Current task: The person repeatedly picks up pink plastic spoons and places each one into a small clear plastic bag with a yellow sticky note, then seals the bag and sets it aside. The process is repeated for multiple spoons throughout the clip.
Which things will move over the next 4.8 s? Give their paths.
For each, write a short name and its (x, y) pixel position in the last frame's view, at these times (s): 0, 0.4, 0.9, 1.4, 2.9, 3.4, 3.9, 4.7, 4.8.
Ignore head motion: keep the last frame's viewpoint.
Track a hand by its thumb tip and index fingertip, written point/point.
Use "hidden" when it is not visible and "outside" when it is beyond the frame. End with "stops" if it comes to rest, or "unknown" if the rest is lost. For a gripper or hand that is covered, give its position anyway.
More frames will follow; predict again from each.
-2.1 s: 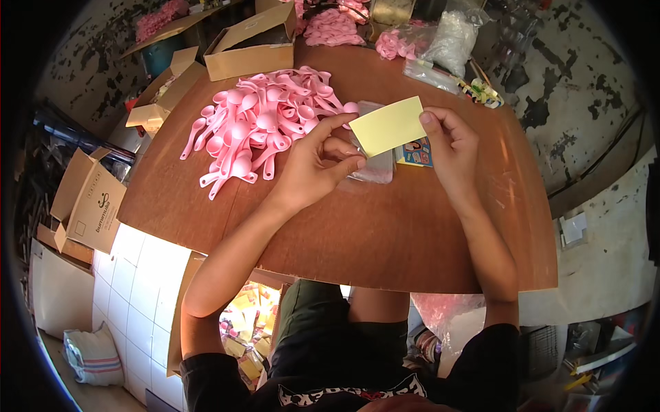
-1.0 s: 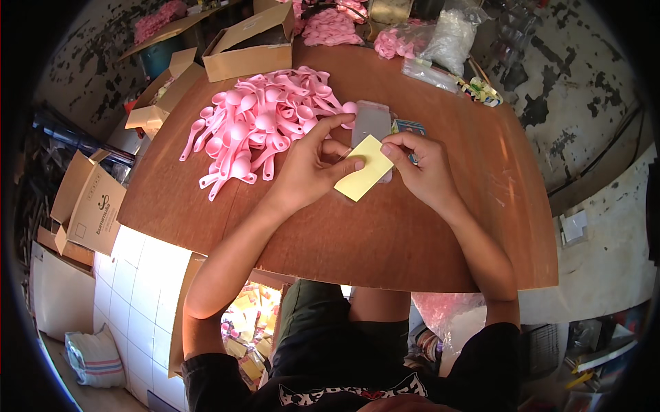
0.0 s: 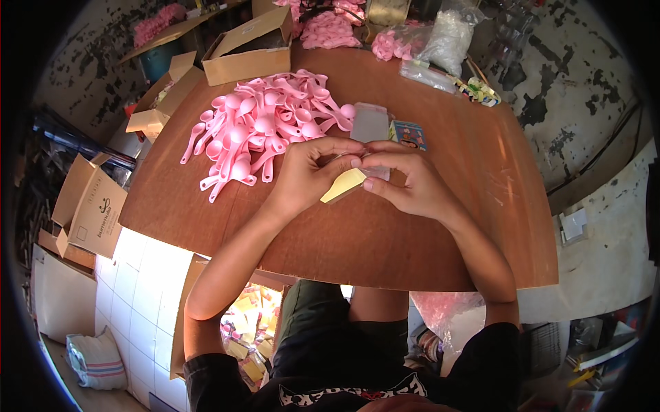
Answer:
yellow-backed printed card: (343, 184) (349, 188) (331, 228) (325, 239) (368, 240) (375, 243) (369, 248) (361, 245) (360, 247)
clear plastic bag: (353, 179) (355, 184) (335, 211) (330, 220) (374, 222) (383, 226) (374, 236) (376, 228) (375, 230)
pink plastic spoon: (332, 114) (332, 114) (332, 114) (335, 114) (450, 163) (437, 177) (416, 191) (408, 183) (407, 185)
left hand: (356, 162)/(359, 146) (361, 160)/(367, 151) (348, 228)/(342, 192) (336, 230)/(329, 203) (383, 229)/(375, 204) (389, 237)/(383, 209) (388, 236)/(380, 206) (379, 232)/(376, 204) (374, 233)/(372, 218)
right hand: (367, 184)/(361, 165) (363, 196)/(356, 176) (372, 198)/(355, 190) (345, 132)/(353, 125) (453, 162)/(451, 148) (441, 175)/(458, 145) (418, 189)/(441, 150) (419, 178)/(439, 144) (416, 184)/(436, 147)

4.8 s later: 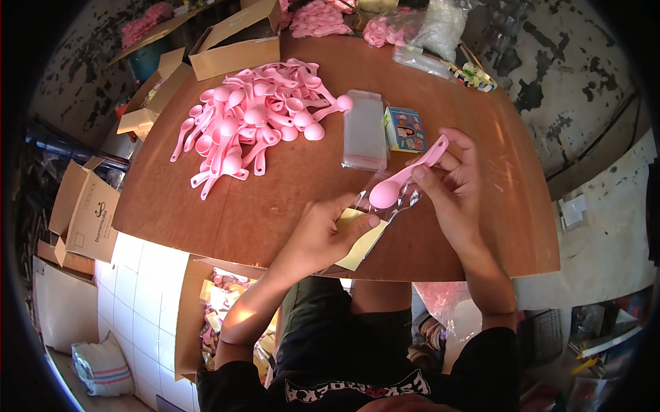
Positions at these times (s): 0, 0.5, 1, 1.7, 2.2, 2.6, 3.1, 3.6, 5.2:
yellow-backed printed card: (360, 239) (362, 238) (364, 242) (363, 252) (403, 201) (402, 201) (398, 190) (367, 269) (363, 221)
clear plastic bag: (375, 220) (373, 224) (374, 229) (371, 231) (418, 184) (415, 182) (405, 173) (385, 238) (377, 199)
pink plastic spoon: (408, 173) (414, 176) (403, 189) (384, 203) (424, 189) (404, 177) (397, 173) (371, 241) (364, 202)
left hand: (374, 224)/(371, 208) (379, 221)/(374, 212) (388, 224)/(382, 204) (385, 220)/(383, 190) (390, 237)/(379, 177) (378, 267)/(377, 226) (372, 256)/(367, 218) (375, 199)/(384, 187) (351, 174)/(361, 159)
right hand: (417, 171)/(437, 132) (423, 173)/(448, 133) (413, 182)/(431, 142) (395, 196)/(393, 179) (468, 153)/(462, 130) (440, 135)/(435, 121) (427, 146)/(421, 131) (406, 188)/(402, 171) (530, 150)/(525, 142)

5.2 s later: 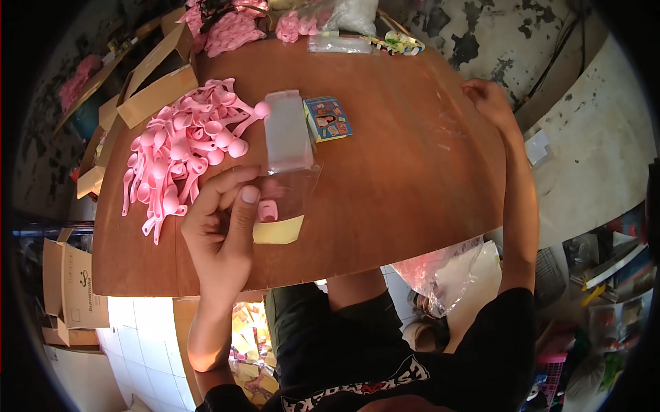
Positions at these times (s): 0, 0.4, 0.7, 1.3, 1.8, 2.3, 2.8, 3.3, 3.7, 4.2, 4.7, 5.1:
yellow-backed printed card: (277, 230) (295, 216) (296, 213) (296, 219) (292, 231) (287, 236) (286, 239) (283, 249) hidden hidden hidden hidden
clear plastic bag: (285, 204) (290, 196) (291, 196) (293, 204) (290, 215) (286, 226) (285, 229) (279, 238) hidden hidden hidden hidden
pink plastic spoon: (268, 212) (288, 194) (291, 190) (292, 189) (286, 194) (282, 201) (281, 203) (275, 211) hidden hidden hidden hidden
clear plastic bag: hidden hidden hidden hidden hidden hidden hidden hidden (276, 134) (281, 136) (277, 169) (254, 146)
left hand: (251, 189)/(258, 170) (274, 173)/(275, 151) (294, 198)/(276, 153) (273, 187)/(272, 174) (260, 190)/(263, 178) (252, 206)/(262, 196) (261, 206)/(263, 198) (270, 243)/(251, 201) (241, 358)/(225, 327) (264, 207)/(273, 186) (272, 170)/(273, 147) (250, 153)/(252, 145)
right hand: (464, 99)/(457, 93) (298, 159)/(297, 145) (285, 169)/(283, 165) (303, 177)/(296, 170) (305, 179)/(299, 172) (308, 191)/(296, 189) (306, 205)/(296, 193) (298, 229)/(289, 204) (293, 190)/(283, 170) (297, 169)/(294, 152) (297, 176)/(289, 169) (343, 134)/(336, 125)

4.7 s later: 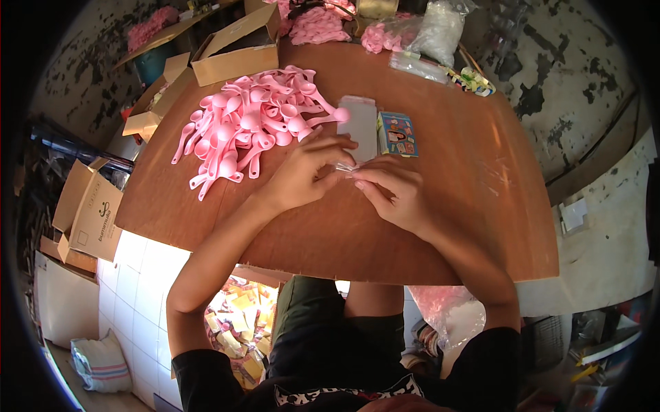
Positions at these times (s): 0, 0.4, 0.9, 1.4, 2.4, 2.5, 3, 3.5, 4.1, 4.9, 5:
yellow-backed printed card: (397, 134) (396, 133) (402, 124) (347, 171) hidden hidden (267, 205) (248, 215) (258, 216) (273, 194) (283, 194)
clear plastic bag: (351, 167) (334, 138) (342, 158) (340, 182) hidden hidden (289, 212) (264, 217) (291, 226) (305, 204) (314, 205)
pink plastic spoon: (329, 118) (329, 118) (329, 118) (329, 118) (329, 118) (329, 118) (329, 118) (329, 118) (320, 120) (383, 244) (382, 251)
left hand: (341, 167)/(349, 146) (326, 144)/(330, 137) (336, 157)/(339, 153) (352, 174)/(356, 170) (376, 185)/(379, 167) (385, 195)/(387, 170) (266, 187)/(307, 172) (269, 202)/(276, 176) (264, 197)/(271, 179) (252, 164)/(273, 161) (259, 162)/(280, 162)
right hand: (364, 179)/(360, 171) (412, 154)/(408, 144) (442, 123)/(440, 116) (384, 159)/(383, 153) (367, 199)/(365, 187) (372, 192)/(368, 179) (344, 233)/(329, 217) (336, 241)/(321, 230) (320, 125)/(309, 114) (407, 266)/(408, 261) (408, 280)/(410, 276)

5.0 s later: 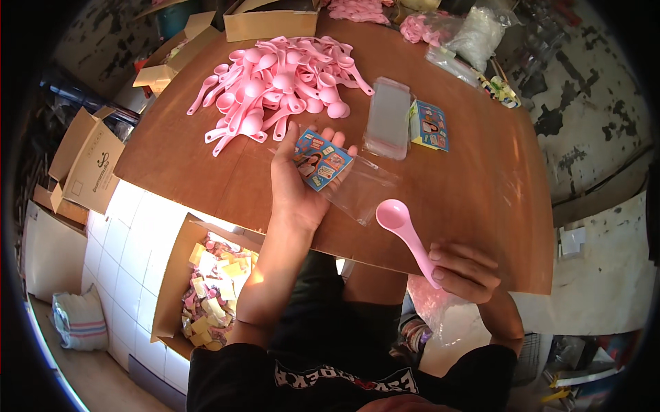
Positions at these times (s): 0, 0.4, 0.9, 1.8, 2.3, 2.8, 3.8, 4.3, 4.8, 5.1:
yellow-backed printed card: (321, 161) (350, 178) (397, 167) (392, 248) (398, 272) (388, 239) (402, 206) (379, 204) (376, 208) (375, 210)
clear plastic bag: (344, 178) (369, 202) (407, 171) (406, 221) (433, 246) (412, 215) (407, 193) (383, 187) (380, 205) (380, 207)
pink plastic spoon: (406, 237) (388, 221) (407, 171) (404, 218) (400, 247) (399, 218) (395, 171) (373, 172) (369, 176) hidden
left hand: (291, 124)/(313, 128) (329, 140)/(356, 145) (353, 169)/(343, 135) (392, 202)/(403, 188) (404, 221)/(420, 211) (389, 186)/(391, 172) (404, 179)/(403, 150) (368, 172)/(374, 160) (361, 176)/(371, 167) (351, 180)/(371, 179)
right hand: (428, 270)/(435, 266) (413, 247)/(412, 253) (447, 186)/(448, 171) (425, 196)/(428, 187) (499, 205)/(500, 206) (523, 190)/(526, 181) (431, 164)/(424, 152) (412, 177)/(408, 166) (409, 186)/(402, 180) (412, 191)/(401, 187)

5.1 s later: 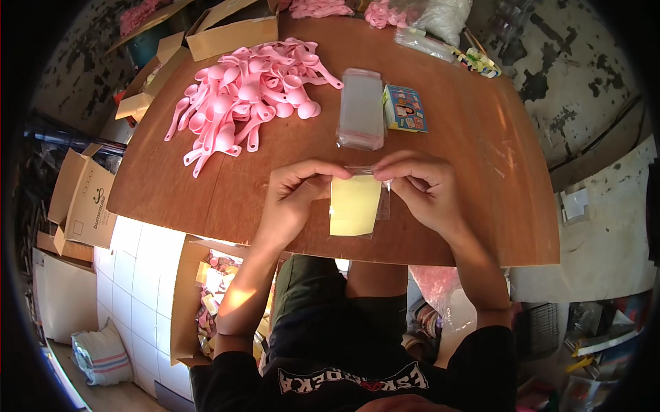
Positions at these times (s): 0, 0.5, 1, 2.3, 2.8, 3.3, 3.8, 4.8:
yellow-backed printed card: (355, 205) (344, 218) hidden hidden hidden hidden hidden hidden
clear plastic bag: (359, 201) (345, 214) hidden hidden hidden hidden hidden hidden
yellow-backed printed card: (406, 108) (406, 108) (406, 108) (401, 108) (435, 89) (389, 123) (366, 161) (314, 168)
clear plastic bag: hidden hidden (361, 106) (350, 138) (354, 132) (349, 163) (360, 171) (321, 170)
left hand: (325, 179)/(345, 174) (331, 219)/(330, 194) (260, 322)/(257, 300) (350, 132)/(350, 125) (342, 126)/(346, 121) (355, 147)/(357, 144) (367, 149)/(371, 142) (297, 150)/(334, 132)
right hand: (390, 179)/(377, 177) (368, 212)/(366, 188) (363, 159)/(364, 134) (416, 129)/(413, 118) (470, 94)/(464, 90) (429, 107)/(425, 99) (397, 141)/(393, 129) (365, 206)/(353, 195)

